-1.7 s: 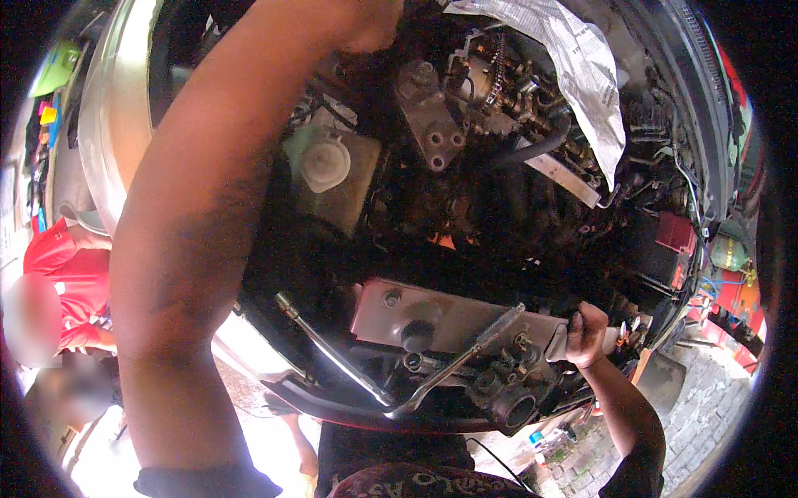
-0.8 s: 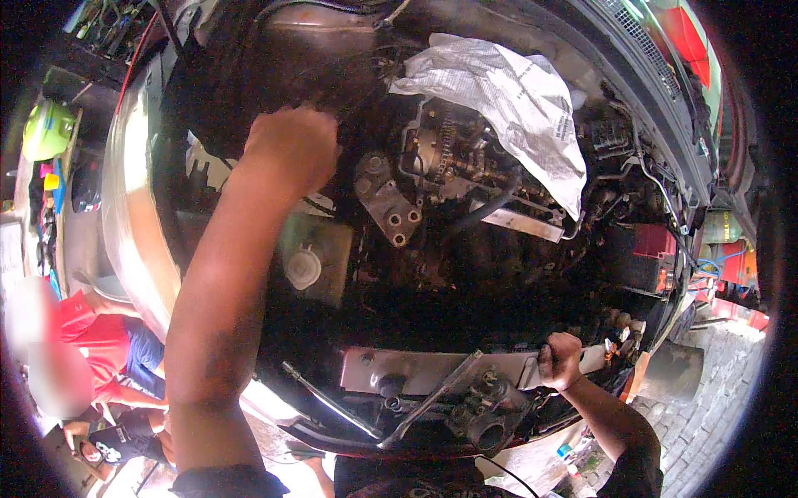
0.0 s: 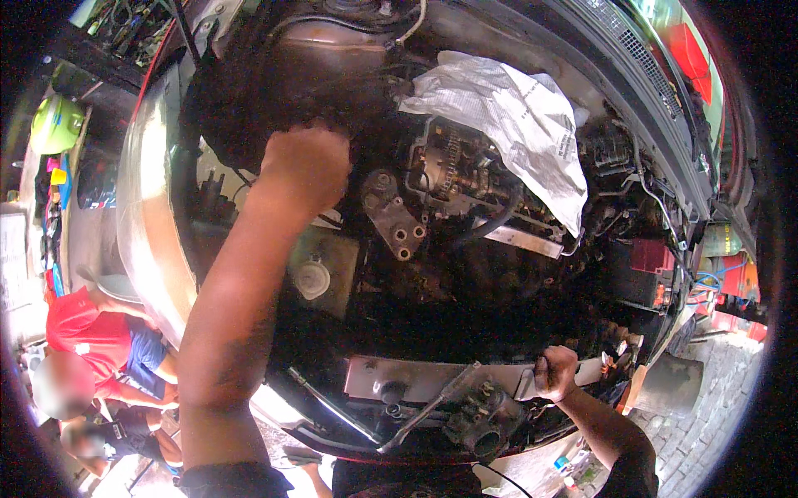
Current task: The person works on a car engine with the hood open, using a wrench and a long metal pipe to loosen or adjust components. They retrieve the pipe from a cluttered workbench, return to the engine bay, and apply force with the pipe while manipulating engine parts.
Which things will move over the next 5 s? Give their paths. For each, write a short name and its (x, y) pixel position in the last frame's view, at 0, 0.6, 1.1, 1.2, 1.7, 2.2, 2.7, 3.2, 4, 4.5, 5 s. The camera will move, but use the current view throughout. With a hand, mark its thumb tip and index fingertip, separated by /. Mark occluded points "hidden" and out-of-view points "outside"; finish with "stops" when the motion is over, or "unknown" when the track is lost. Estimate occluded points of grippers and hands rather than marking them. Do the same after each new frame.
grey metal engine mount bracket: (391, 214) (391, 214) (391, 214) (391, 214) (391, 214) (391, 214) (382, 216) (340, 188) (339, 194) (343, 195) (346, 200)
left hand: (343, 166)/(321, 160) (349, 168)/(327, 160) (333, 167)/(331, 160) (343, 164)/(330, 159) (346, 165)/(327, 161) (386, 190)/(380, 171) (369, 218)/(404, 206) (339, 228)/(339, 210) (379, 176)/(354, 150) (361, 180)/(353, 158) (358, 198)/(367, 180)

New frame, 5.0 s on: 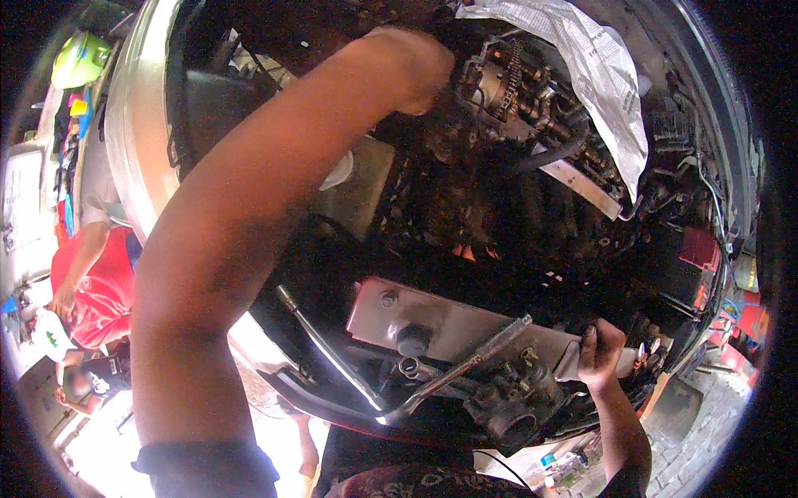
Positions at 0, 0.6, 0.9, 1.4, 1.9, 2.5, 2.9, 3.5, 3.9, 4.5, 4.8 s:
left hand: (401, 97)/(414, 83) (399, 97)/(410, 85) (394, 93)/(401, 78) (390, 91)/(392, 76) (404, 104)/(404, 67) (458, 426)/(417, 399) (325, 442)/(319, 431) (270, 417)/(274, 404) (217, 335)/(222, 325) (178, 269)/(189, 266) (169, 188)/(177, 184)
right hand: (587, 333)/(591, 337) (589, 332)/(594, 343) (585, 333)/(593, 347) (583, 334)/(590, 347) (583, 333)/(590, 347) (596, 297)/(597, 307) (616, 260)/(625, 244) (224, 371)/(226, 342) (184, 322)/(189, 305) (173, 180)/(155, 136) (179, 186)/(190, 155)

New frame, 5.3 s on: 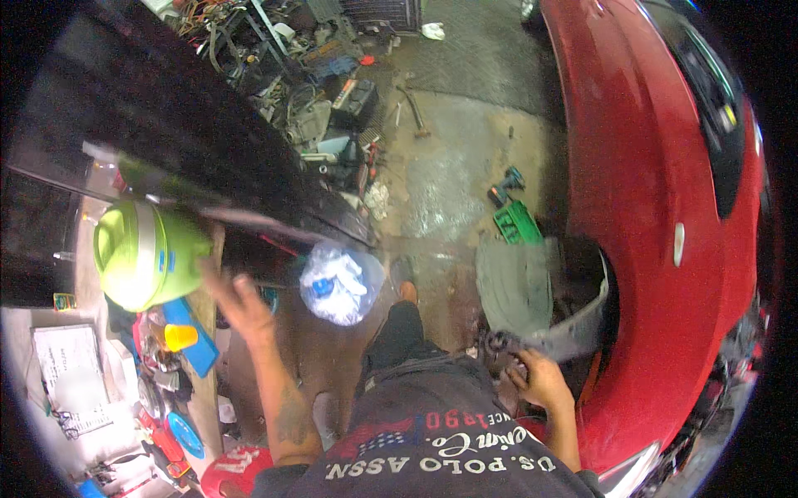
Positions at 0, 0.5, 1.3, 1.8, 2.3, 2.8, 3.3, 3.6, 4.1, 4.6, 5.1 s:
left hand: (238, 272)/(202, 259) (153, 254)/(149, 247) (249, 155)/(220, 225) (259, 188)/(256, 249) (263, 198)/(253, 237) (262, 192)/(248, 229) (397, 208)/(395, 219) (389, 188)/(387, 198) (358, 81)/(358, 91) (350, 4)/(347, 10) outside
right hand: (511, 374)/(517, 357) (489, 181)/(488, 172) (431, 70)/(423, 72) (436, 71)/(429, 72) (446, 76)/(441, 75) (445, 78)/(439, 78) (468, 78)/(463, 78) (478, 62)/(472, 62) (452, 13)/(455, 16) outside outside

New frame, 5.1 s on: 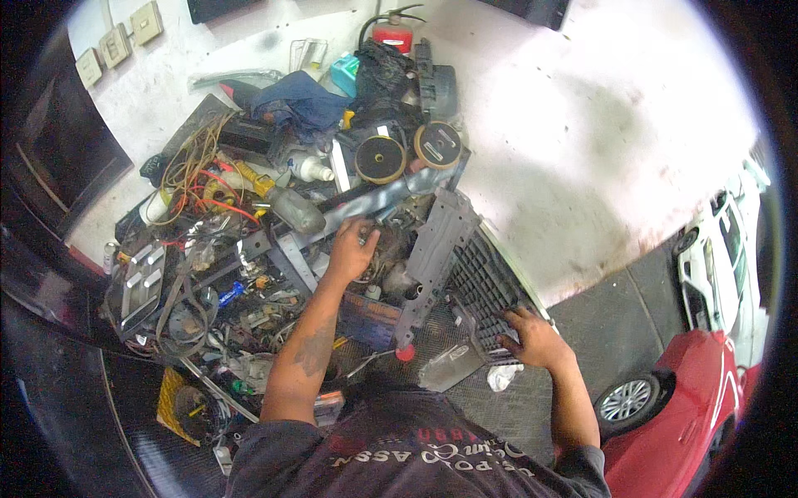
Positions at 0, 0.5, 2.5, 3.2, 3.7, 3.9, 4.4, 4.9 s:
long silver metal pipe: (378, 15) (378, 15) (453, 13) (413, 97) (551, 170) (523, 159) (569, 229) (478, 238)
left hand: (375, 233)/(367, 225) (357, 182)/(345, 186) (357, 193)/(349, 195) (354, 184)/(347, 188) (351, 182)/(346, 187) (406, 145)/(424, 157) (491, 173)/(508, 188) (431, 170)/(443, 183)
right hand: (506, 345)/(505, 320) (417, 66)/(426, 48) outside (456, 153)/(454, 145) (703, 300)/(677, 305) (662, 280)/(628, 270) (650, 390)/(637, 368) (572, 370)/(564, 364)

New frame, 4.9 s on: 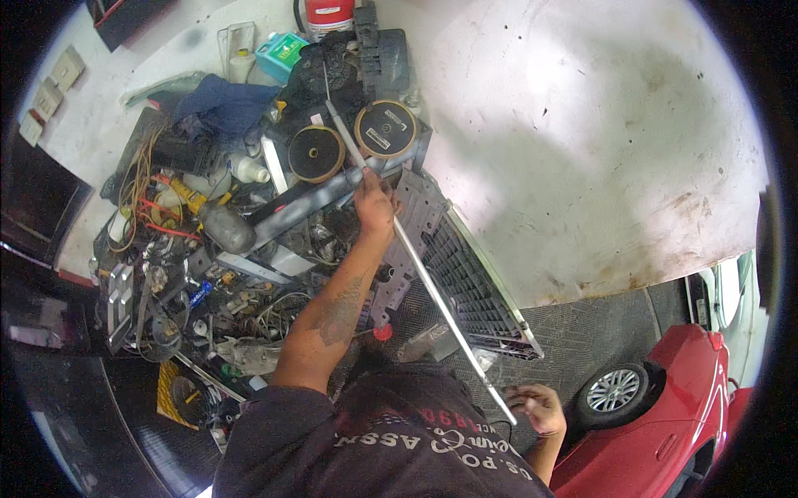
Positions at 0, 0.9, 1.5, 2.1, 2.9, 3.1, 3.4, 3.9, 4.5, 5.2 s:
long silver metal pipe: (414, 258) (317, 194) (318, 218) stops
left hand: (364, 168)/(381, 183) (341, 285)/(341, 289) (348, 407)/(351, 410) (390, 433)/(397, 435) (421, 485)/(424, 487) outside/(400, 497) outside outside outside outside
right hand: (525, 404)/(519, 392) (487, 353)/(487, 356) (477, 334)/(470, 334) (491, 338)/(487, 336) (427, 393)/(428, 384) (392, 426)/(393, 417) (385, 431)/(387, 424) (312, 414)/(318, 406) (334, 474)/(342, 467) outside/(364, 492)

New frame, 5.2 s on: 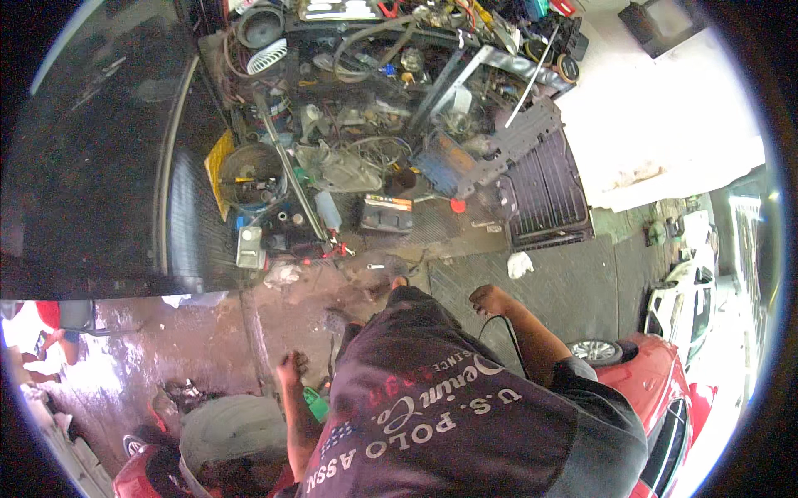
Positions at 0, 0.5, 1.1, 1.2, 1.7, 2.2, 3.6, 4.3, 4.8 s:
left hand: (293, 352)/(296, 351) (298, 438)/(304, 434) (304, 407)/(310, 406) (283, 407)/(291, 405) (252, 424)/(259, 421) (177, 422)/(185, 421) (122, 460)/(123, 455) outside/(116, 495) outside/(121, 496)
right hand: (473, 312)/(470, 306) (396, 257)/(403, 257) (265, 282)/(271, 277) (265, 287)/(270, 283) (218, 320)/(224, 313) (150, 345)/(150, 339) (62, 422)/(63, 420) (69, 432)/(70, 430) unknown

